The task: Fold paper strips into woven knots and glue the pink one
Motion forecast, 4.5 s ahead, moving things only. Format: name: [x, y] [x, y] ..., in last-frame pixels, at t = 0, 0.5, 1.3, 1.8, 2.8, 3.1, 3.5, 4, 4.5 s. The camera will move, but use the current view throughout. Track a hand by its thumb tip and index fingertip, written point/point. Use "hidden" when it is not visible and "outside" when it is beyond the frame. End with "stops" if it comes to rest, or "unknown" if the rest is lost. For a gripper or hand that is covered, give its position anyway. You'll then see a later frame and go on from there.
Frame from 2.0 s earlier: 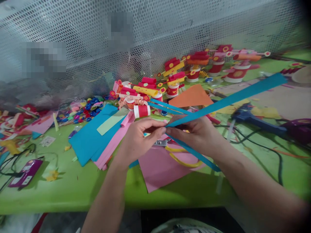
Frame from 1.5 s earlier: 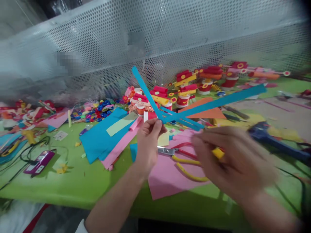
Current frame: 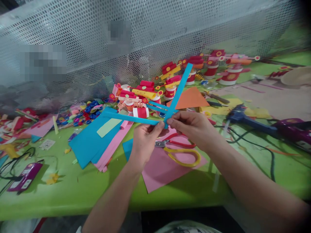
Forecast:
left hand: [167, 121]/[167, 120] [161, 118]/[162, 117] [164, 120]/[163, 116] [164, 120]/[164, 118] [166, 122]/[165, 120] [163, 123]/[162, 120] [160, 121]/[162, 121] [161, 122]/[160, 121] [164, 123]/[161, 120]
right hand: [165, 120]/[171, 127] [161, 124]/[164, 125] [165, 119]/[167, 119] [166, 117]/[168, 122] [166, 120]/[169, 123] [164, 122]/[167, 123] [168, 122]/[162, 123] [171, 124]/[160, 122] [166, 123]/[167, 123]

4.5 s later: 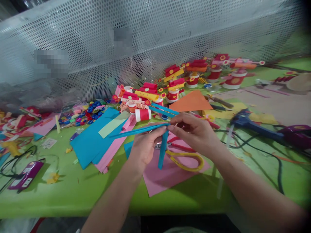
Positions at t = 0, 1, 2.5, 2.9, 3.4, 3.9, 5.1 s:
blue paper strip with a folded knot: [167, 127] [170, 125] [168, 127] [170, 131] [169, 133] [165, 130] [170, 126]
left hand: [168, 126]/[165, 123] [169, 125]/[172, 122] [166, 125]/[167, 127] [169, 128]/[171, 133] [170, 128]/[170, 134] [166, 128]/[165, 132] [170, 124]/[170, 131]
right hand: [169, 126]/[170, 126] [169, 125]/[172, 128] [169, 130]/[170, 130] [176, 124]/[175, 136] [169, 134]/[170, 138] [175, 126]/[174, 132] [171, 123]/[174, 128]

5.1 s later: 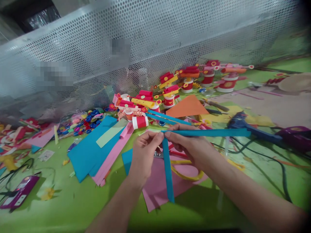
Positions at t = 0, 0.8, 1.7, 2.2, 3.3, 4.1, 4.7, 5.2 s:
left hand: [164, 132]/[165, 139] [169, 140]/[166, 138] [164, 135]/[153, 132] [161, 136]/[155, 126] [164, 133]/[165, 136] [161, 133]/[158, 133] [161, 133]/[159, 132] [163, 134]/[163, 133]
right hand: [165, 131]/[169, 136] [170, 133]/[175, 135] [165, 134]/[170, 136] [165, 133]/[171, 137] [165, 133]/[169, 135] [162, 135]/[164, 133] [164, 135]/[166, 134] [161, 138]/[167, 135]

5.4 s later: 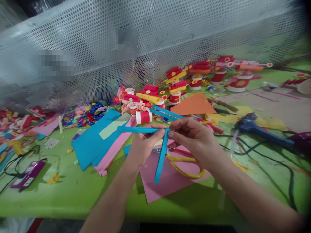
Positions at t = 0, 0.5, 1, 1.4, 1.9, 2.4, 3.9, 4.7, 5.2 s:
left hand: [166, 129]/[167, 127] [165, 127]/[164, 125] [165, 126]/[163, 126] [167, 127]/[165, 127] [168, 128]/[166, 128] [172, 131]/[171, 125] [170, 133]/[168, 133] [168, 132]/[167, 134] [167, 131]/[167, 130]
right hand: [167, 133]/[172, 129] [166, 135]/[170, 128] [166, 135]/[170, 126] [167, 134]/[168, 127] [169, 130]/[169, 130] [170, 129]/[172, 133] [171, 127]/[176, 135] [166, 130]/[170, 136] [167, 131]/[171, 136]

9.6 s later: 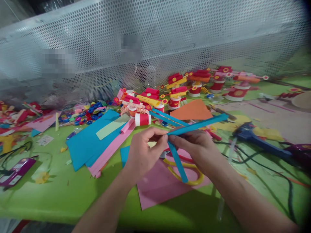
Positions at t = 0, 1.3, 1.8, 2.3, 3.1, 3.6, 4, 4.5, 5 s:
blue paper strip with a folded knot: [169, 136] [166, 137] [165, 139] [158, 126] [169, 134] [168, 134] [167, 132] [169, 133] [166, 136]
left hand: [168, 137]/[171, 136] [168, 139]/[166, 139] [166, 137]/[165, 138] [158, 125]/[153, 128] [173, 136]/[171, 132] [170, 135]/[172, 132] [169, 133]/[169, 130] [168, 133]/[166, 132] [166, 131]/[165, 136]
right hand: [168, 137]/[168, 139] [167, 139]/[169, 146] [167, 139]/[168, 142] [164, 139]/[164, 141] [169, 135]/[174, 141] [169, 135]/[170, 140] [168, 132]/[168, 135] [170, 133]/[170, 137] [168, 135]/[170, 140]

